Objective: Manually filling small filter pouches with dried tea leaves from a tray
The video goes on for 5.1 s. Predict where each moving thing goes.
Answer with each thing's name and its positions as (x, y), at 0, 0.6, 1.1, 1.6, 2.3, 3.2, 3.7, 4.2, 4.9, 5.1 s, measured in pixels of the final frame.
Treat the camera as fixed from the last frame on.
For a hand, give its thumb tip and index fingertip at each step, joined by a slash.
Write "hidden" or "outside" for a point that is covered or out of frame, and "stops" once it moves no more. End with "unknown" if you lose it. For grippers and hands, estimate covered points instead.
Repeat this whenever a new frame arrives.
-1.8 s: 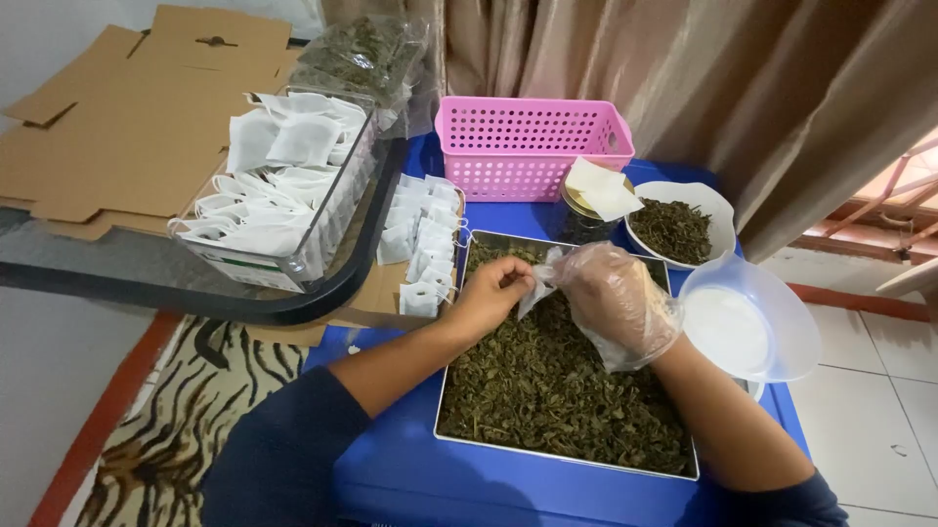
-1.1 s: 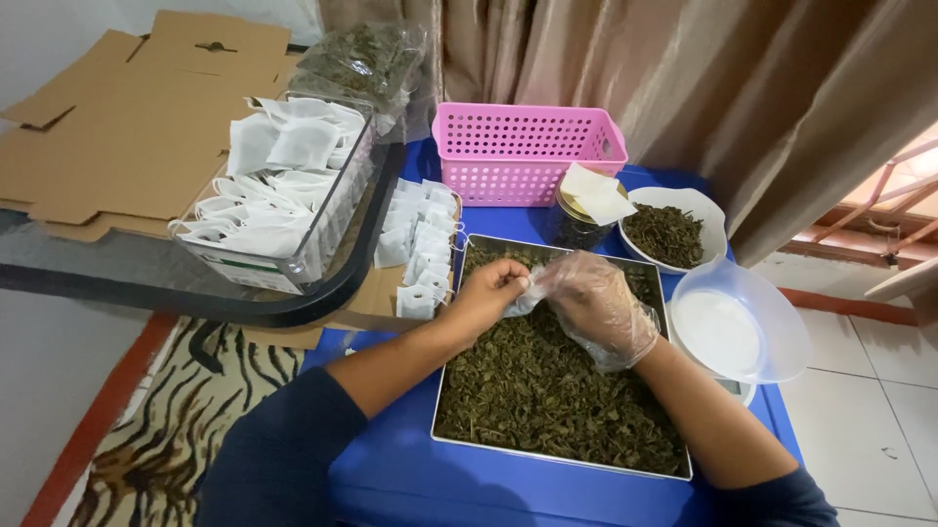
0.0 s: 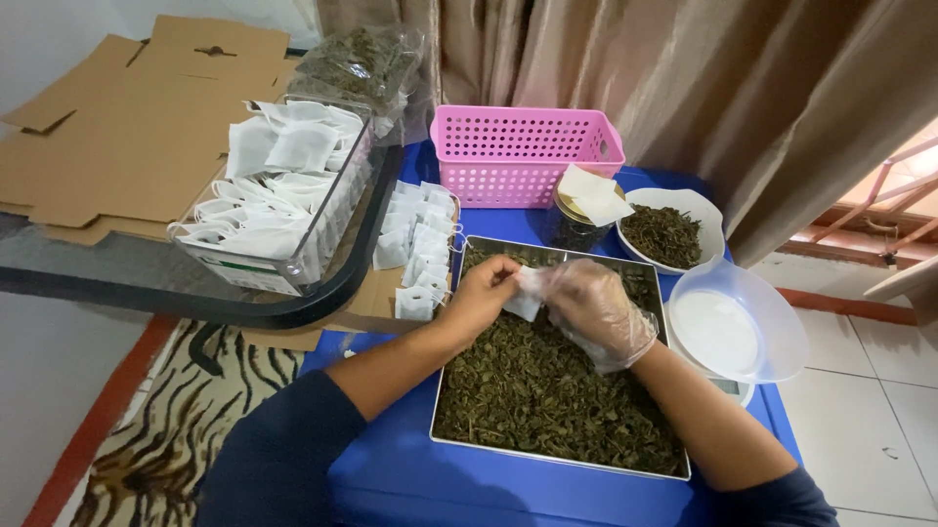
right hand: (529, 299)/(545, 305) (538, 279)/(556, 282) (548, 296)/(559, 295) (561, 261)/(575, 272) (537, 273)/(558, 269) (532, 273)/(553, 266) (537, 268)/(552, 271) (526, 292)/(544, 292) (525, 288)/(536, 268) (533, 274)/(545, 263)

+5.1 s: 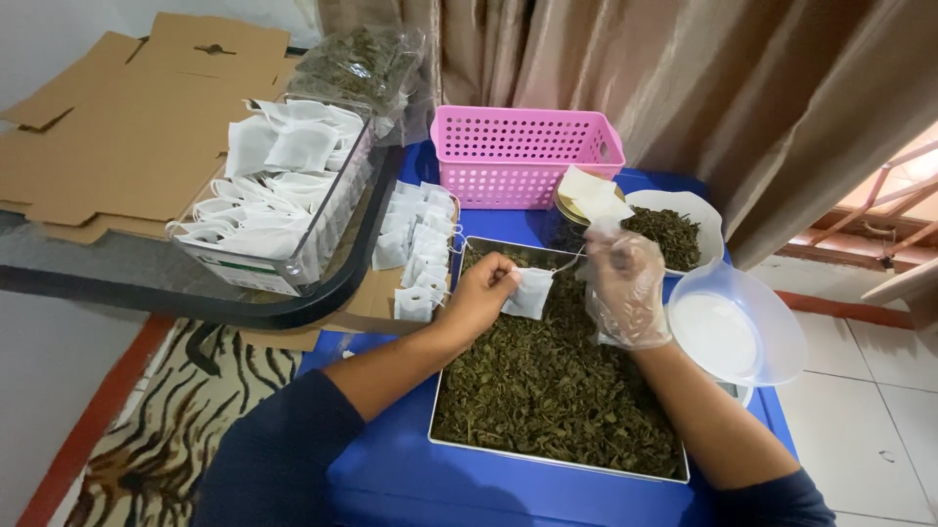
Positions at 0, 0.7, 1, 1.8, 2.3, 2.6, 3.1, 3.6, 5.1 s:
white drawstring filter pouch: (529, 293) (531, 292) (531, 284) (552, 262) (473, 237) (382, 244) (392, 254) (387, 262) (385, 254)
left hand: (514, 275)/(518, 277) (523, 283)/(526, 283) (533, 299)/(536, 286) (535, 321)/(537, 290) (538, 331)/(542, 309) (536, 334)/(524, 328) (532, 340)/(521, 345) (538, 334)/(542, 326) (545, 342)/(523, 341)
right hand: (532, 275)/(544, 264) (551, 285)/(563, 292) (535, 292)/(553, 291) (572, 264)/(585, 258) (491, 239)/(500, 244) (400, 217)/(395, 230) (439, 211)/(431, 232) (596, 302)/(575, 317) (390, 246)/(398, 238)

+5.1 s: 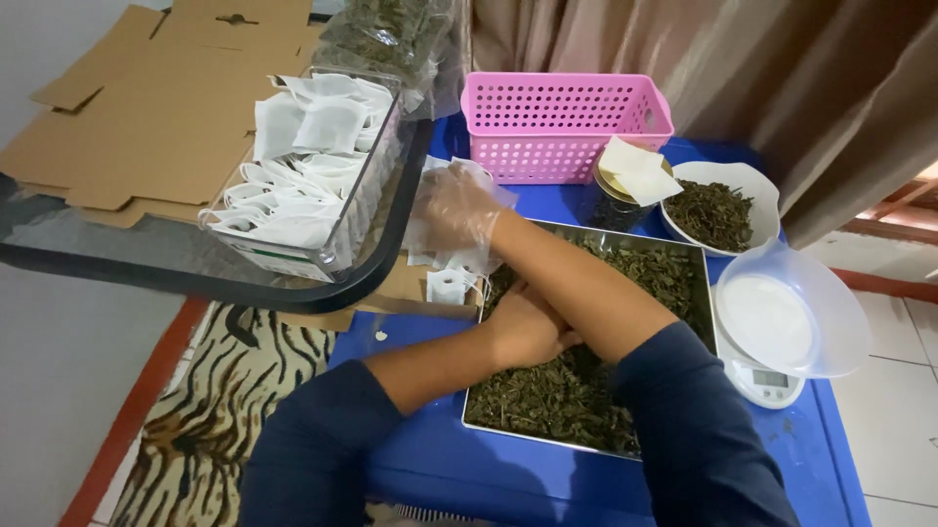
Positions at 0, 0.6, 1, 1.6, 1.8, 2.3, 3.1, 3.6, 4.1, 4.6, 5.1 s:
white drawstring filter pouch: (648, 180) (644, 174) (642, 171) (582, 273) (583, 267) (582, 281) (573, 310) (585, 304) (587, 306) (594, 292) (584, 293)
flat empty white filter pouch: (623, 157) (625, 156) (626, 155) (571, 220) stops
left hand: (590, 331)/(564, 328) (581, 336)/(585, 309) (577, 333)/(584, 310) (579, 302)/(580, 249) (573, 294)/(582, 262) (566, 286)/(571, 280) (574, 282)/(576, 292) (577, 302)/(577, 295) (572, 292)/(575, 291) (584, 294)/(584, 281) (569, 286)/(573, 284)
right hand: (425, 226)/(432, 218) (541, 196)/(540, 175) (651, 200)/(656, 196) (596, 286)/(586, 289) (593, 284)/(586, 283) (610, 256)/(608, 247) (587, 283)/(595, 286) (581, 294)/(587, 293) (587, 291)/(598, 305) (584, 290)/(595, 307) (586, 288)/(595, 287)

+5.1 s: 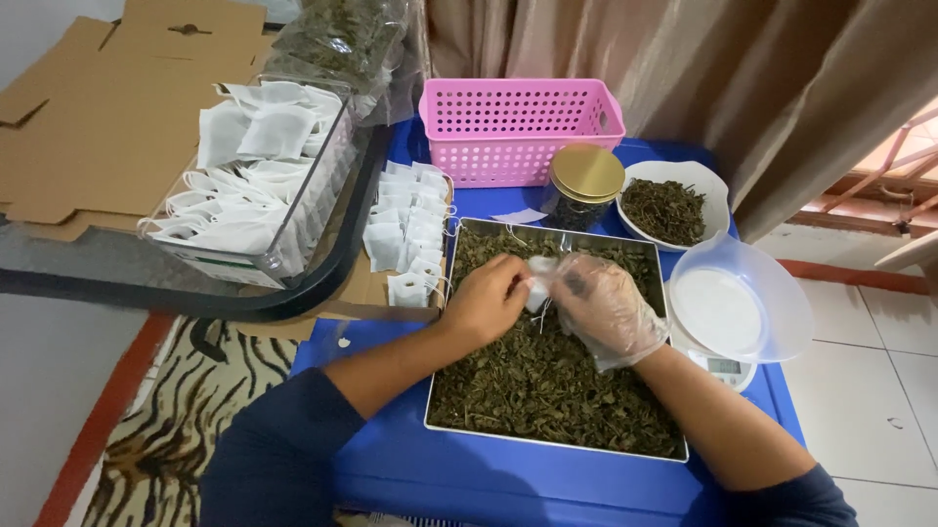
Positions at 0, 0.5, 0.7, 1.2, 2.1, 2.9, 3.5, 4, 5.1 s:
right hand: (541, 284)/(550, 283) (528, 294)/(545, 302) (534, 280)/(549, 296) (526, 299)/(537, 286) (558, 305)/(571, 305) (539, 270)/(546, 262) (539, 282)/(554, 279) (548, 276)/(560, 278) (544, 275)/(556, 280)

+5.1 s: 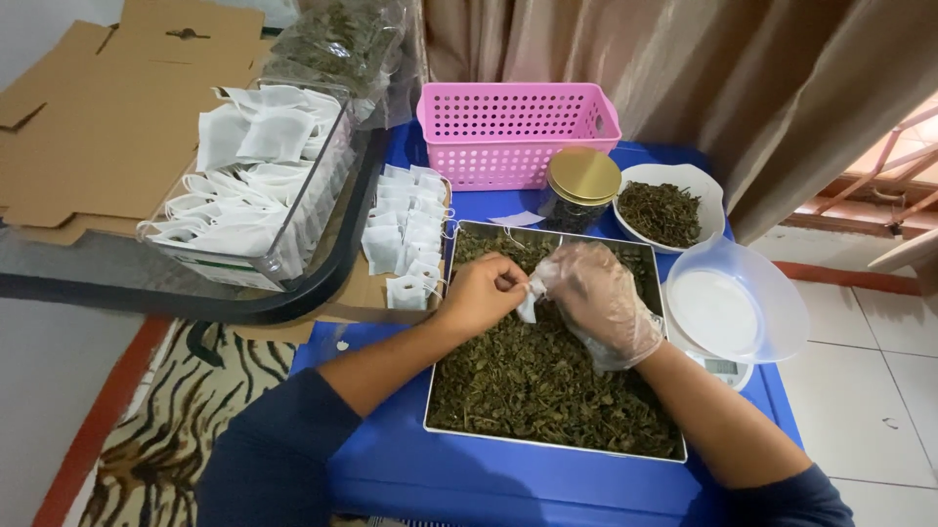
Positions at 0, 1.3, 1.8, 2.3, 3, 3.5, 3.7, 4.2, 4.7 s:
white drawstring filter pouch: (529, 299) (528, 286) (528, 284) (529, 288) (526, 281) (514, 264) stops
left hand: (520, 287)/(523, 285) (516, 275)/(521, 277) (520, 277)/(520, 278) (522, 283)/(523, 282) (518, 278)/(520, 275) (503, 259)/(505, 260) (506, 259)/(506, 259) (502, 259)/(503, 256) (500, 255)/(499, 255)
right hand: (541, 279)/(553, 283) (543, 279)/(562, 271) (571, 291)/(579, 291) (527, 275)/(542, 266) (556, 261)/(560, 258) (516, 366)/(505, 337) (512, 327)/(522, 316) (465, 331)/(478, 327) (565, 274)/(575, 279)

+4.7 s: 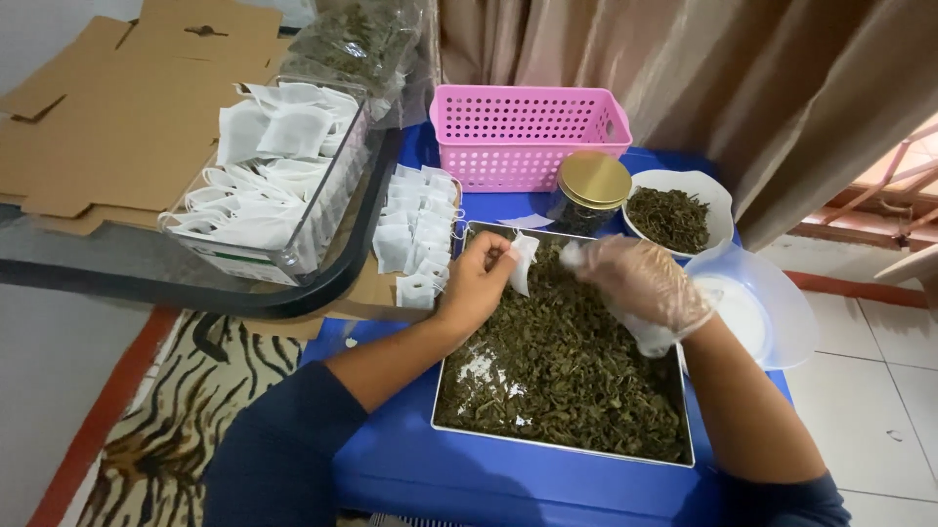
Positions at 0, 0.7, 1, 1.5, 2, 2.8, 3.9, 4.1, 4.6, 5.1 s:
white drawstring filter pouch: (522, 262) (525, 266) (527, 268) (530, 270) (531, 273) (525, 263) (531, 269) (533, 271) (542, 278) (538, 283)
left hand: (512, 256)/(512, 255) (515, 259)/(516, 259) (519, 262)/(519, 262) (519, 263)/(522, 265) (521, 264)/(521, 266) (516, 259)/(516, 259) (519, 264)/(520, 264) (523, 269)/(524, 268) (531, 281)/(534, 277) (532, 279)/(535, 280)
right hand: (575, 276)/(586, 282) (546, 259)/(562, 271) (590, 257)/(600, 269) (585, 340)/(575, 350) (649, 218)/(663, 228) (555, 332)/(540, 312) (553, 275)/(560, 269) (562, 260)/(570, 258) (564, 272)/(591, 278) (568, 272)/(585, 280)

